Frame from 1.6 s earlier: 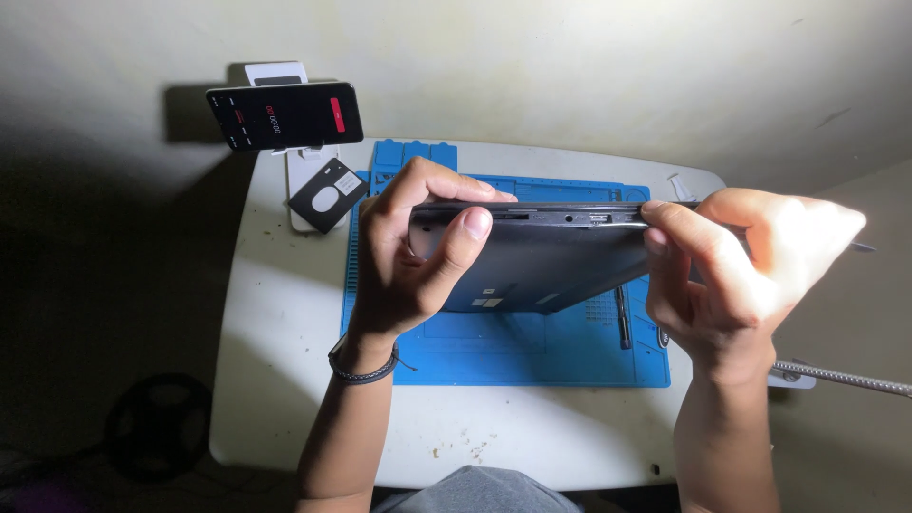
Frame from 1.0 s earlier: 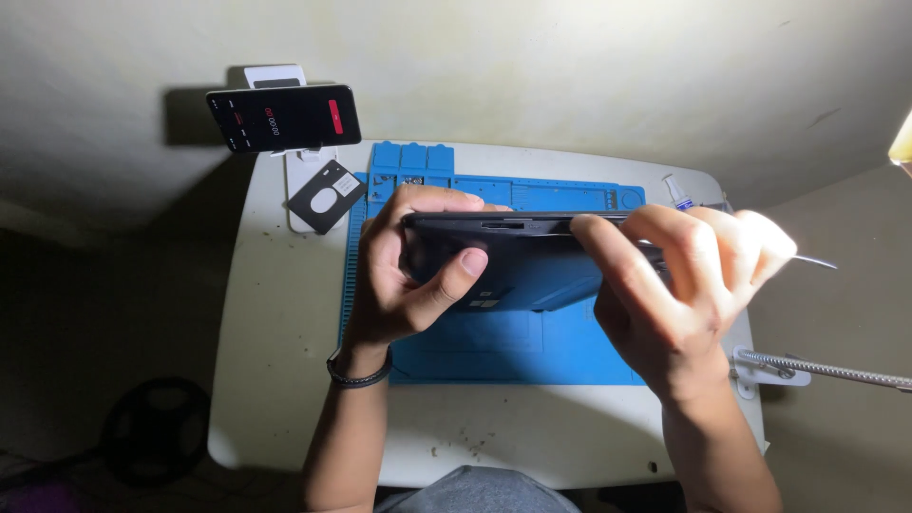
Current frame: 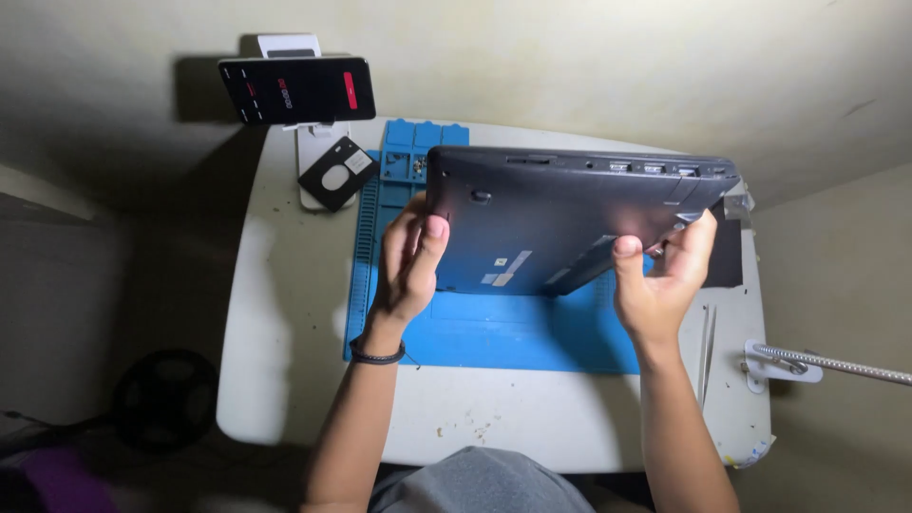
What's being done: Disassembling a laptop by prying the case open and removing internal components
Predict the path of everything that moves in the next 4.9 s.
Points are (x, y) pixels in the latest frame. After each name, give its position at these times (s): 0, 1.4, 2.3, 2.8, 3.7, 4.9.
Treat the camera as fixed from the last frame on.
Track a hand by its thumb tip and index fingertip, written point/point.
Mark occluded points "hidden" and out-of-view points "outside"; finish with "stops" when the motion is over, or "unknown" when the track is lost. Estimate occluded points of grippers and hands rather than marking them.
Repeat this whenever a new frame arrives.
black laptop: (563, 221) (508, 279) (508, 285) stops
thin metal pry tool: (677, 234) (498, 204) (593, 249) (518, 247) (464, 226) (439, 213)
black drive caddy with oval hole: (338, 174) (338, 174) (338, 174) (338, 174) (382, 221) (378, 228)
left hand: (434, 223)/(455, 224) (421, 279)/(393, 347) (427, 282)/(398, 338) (387, 242)/(374, 232) (354, 212)/(366, 202) (375, 233)/(374, 190)
right hand: (622, 236)/(669, 199) (450, 217)/(455, 205) (566, 236)/(566, 220) (501, 255)/(486, 235) (425, 224)/(432, 181) (413, 219)/(402, 209)

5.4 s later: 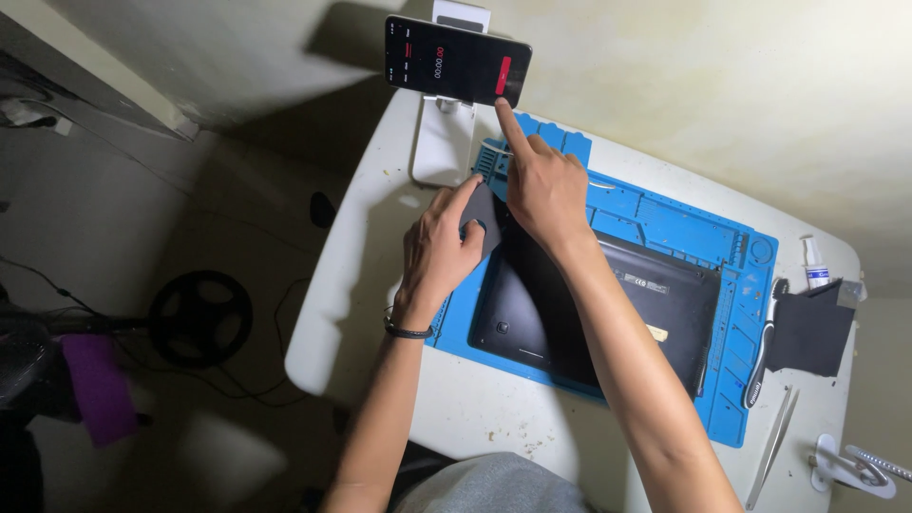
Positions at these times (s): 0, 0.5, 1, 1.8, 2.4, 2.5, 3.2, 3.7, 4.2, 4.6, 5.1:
thin metal pry tool: (550, 165) (562, 190) (658, 281) (688, 270) (647, 212) (646, 219) (609, 244) (590, 242) (735, 336) (736, 354) (751, 347)
black drive caddy with oval hole: (476, 222) (485, 226) (575, 281) (595, 261) (571, 192) stops
left hand: (466, 220)/(477, 176) (479, 225)/(489, 180) (560, 269)/(581, 252) (584, 268)/(586, 226) (516, 238)/(514, 214) (514, 235)/(513, 213) (504, 236)/(512, 220) (497, 256)/(503, 249) (506, 267)/(495, 254) (522, 277)/(502, 260) (529, 277)/(504, 260)
right hand: (525, 159)/(501, 103) (536, 185)/(520, 135) (631, 264)/(615, 256) (644, 251)/(639, 242) (617, 199)/(613, 182) (612, 206)/(610, 179) (554, 238)/(562, 215) (540, 240)/(562, 215) (687, 295)/(722, 299) (683, 300)/(718, 327) (721, 314)/(729, 318)

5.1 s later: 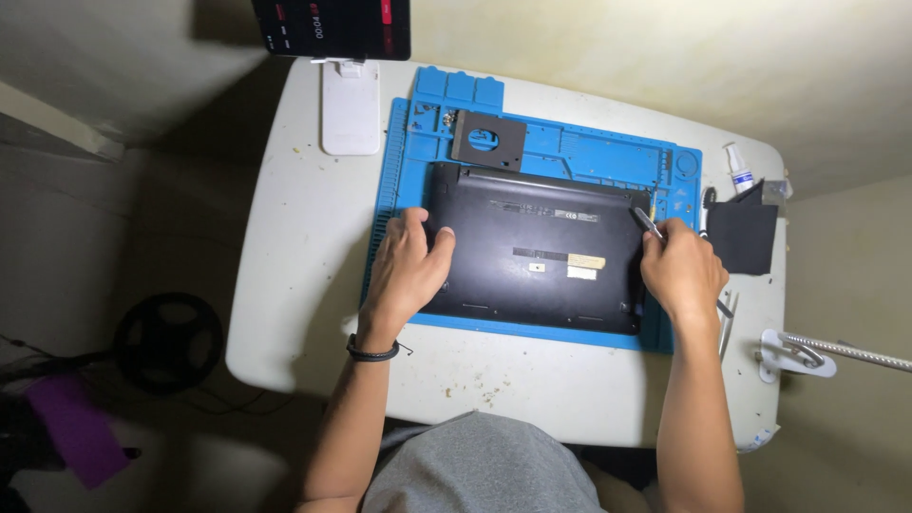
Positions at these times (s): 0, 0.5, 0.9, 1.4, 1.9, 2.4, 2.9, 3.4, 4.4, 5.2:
black laptop: (536, 249) (539, 254) (539, 249) (535, 251) (552, 245) (581, 223) (585, 219) (587, 219) (579, 212) (580, 212)
thin metal pry tool: (683, 262) (700, 271) (699, 274) (665, 265) (686, 252) (711, 223) (743, 178) (647, 187) (622, 185) (599, 191)
small black screwdriver: (654, 235) (684, 244) (684, 234) (669, 273) stops
left hand: (444, 230)/(425, 219) (454, 226)/(430, 216) (456, 225)/(429, 214) (457, 225)/(427, 215) (426, 213)/(426, 193) (457, 227)/(454, 181) (460, 218)/(449, 180) (462, 214)/(427, 181) (461, 211)/(428, 182) (465, 214)/(421, 180)
right hand: (650, 235)/(661, 239) (680, 252)/(682, 253) (672, 252)/(681, 249) (639, 238)/(649, 254) (661, 228)/(661, 201) (687, 217)/(660, 221) (741, 174)/(705, 191) (566, 177)/(555, 195) (530, 178)/(505, 190) (515, 185)/(492, 199)

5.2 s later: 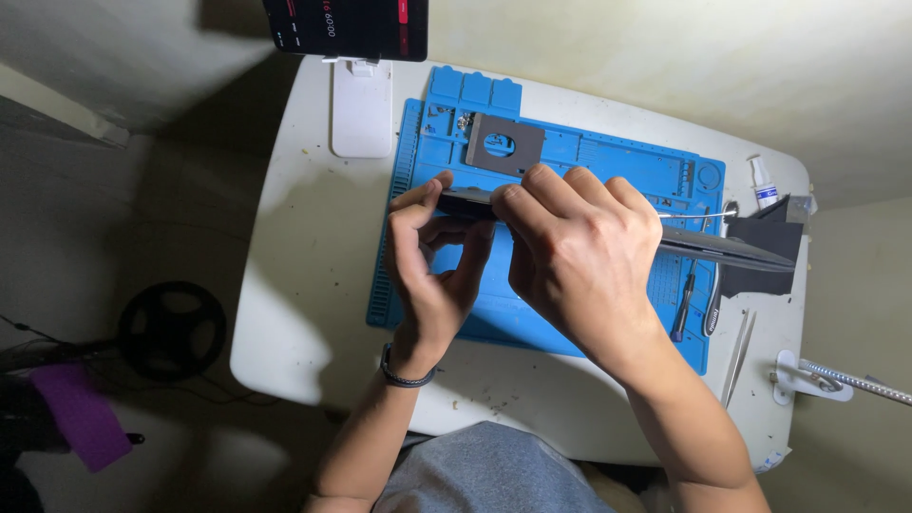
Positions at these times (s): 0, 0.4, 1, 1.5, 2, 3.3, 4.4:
black laptop: (610, 234) (614, 234) (616, 232) (621, 228) (622, 225) (625, 218) (625, 218)
thin metal pry tool: (634, 215) (632, 205) (630, 192) (639, 195) (677, 194) (647, 200) (671, 179)
left hand: (485, 227)/(440, 192) (484, 221)/(443, 200) (489, 216)/(441, 196) (487, 207)/(459, 193) (488, 207)/(469, 194) (488, 199)/(487, 188) (510, 199)/(494, 177)
right hand: (543, 203)/(518, 218) (550, 203)/(522, 217) (542, 196)/(522, 213) (549, 195)/(528, 219) (584, 190)/(551, 214) (558, 186)/(532, 203) (582, 180)/(544, 185)

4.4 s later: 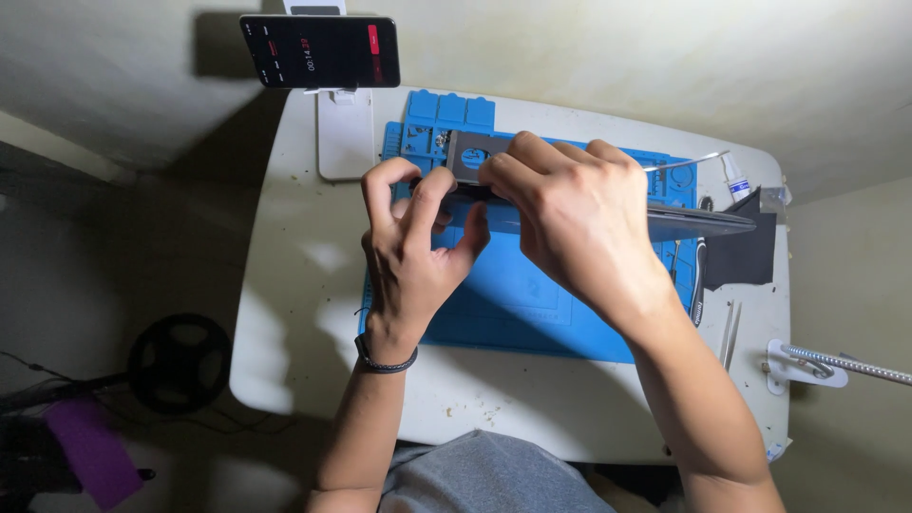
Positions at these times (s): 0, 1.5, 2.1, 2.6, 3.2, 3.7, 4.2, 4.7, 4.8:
thin metal pry tool: (613, 172) (610, 175) (591, 166) (566, 141) (559, 151) (553, 137) (561, 162) (540, 147) (549, 149)
left hand: (473, 202)/(454, 182) (458, 202)/(412, 180) (460, 204)/(409, 179) (460, 211)/(411, 189) (457, 213)/(410, 190) (459, 209)/(410, 187) (457, 202)/(413, 184) (463, 202)/(415, 180) (463, 200)/(414, 177)
right hand: (534, 179)/(500, 186) (533, 167)/(508, 180) (518, 163)/(470, 176) (469, 163)/(460, 187) (461, 171)/(461, 196) (459, 156)/(458, 185) (429, 178)/(456, 193) (451, 156)/(451, 179) (457, 156)/(446, 174)

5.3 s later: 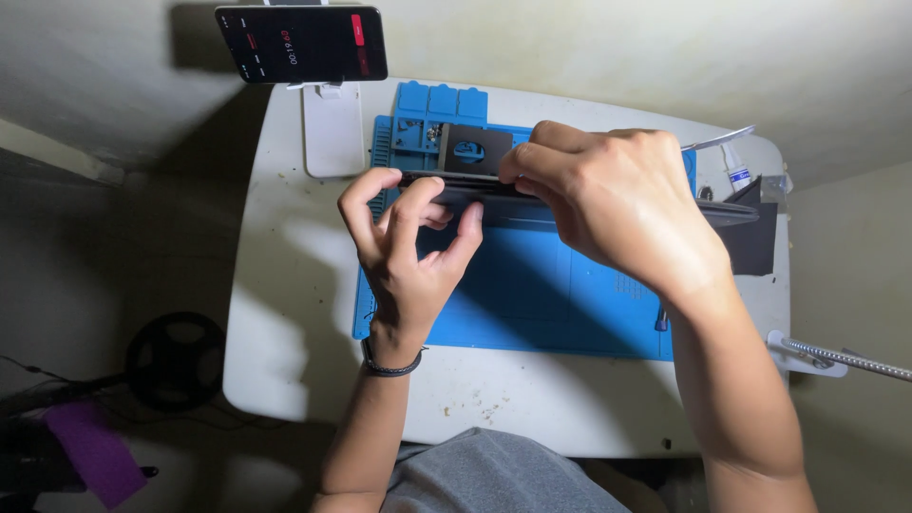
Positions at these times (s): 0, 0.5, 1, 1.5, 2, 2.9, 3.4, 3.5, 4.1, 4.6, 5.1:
thin metal pry tool: (638, 157) (634, 155) (697, 167) (680, 177) (726, 185) (781, 189) (814, 197) (804, 197) (817, 200) (851, 204) (857, 190)
left hand: (465, 200)/(441, 187) (482, 210)/(458, 170) (523, 199)/(518, 186) (521, 200)/(518, 189) (544, 211)/(521, 190) (584, 235)/(571, 203) (615, 243)/(616, 210) (613, 241)/(616, 209) (616, 246)/(619, 214) (666, 255)/(680, 206) (656, 246)/(679, 217)
right hand: (530, 161)/(518, 175) (539, 165)/(521, 168) (629, 170)/(567, 181) (614, 171)/(562, 186) (665, 185)/(602, 191) (699, 179)/(656, 203) (772, 199)/(688, 205) (762, 192)/(689, 203) (738, 195)/(709, 214) (783, 194)/(742, 209) (790, 192)/(731, 210)

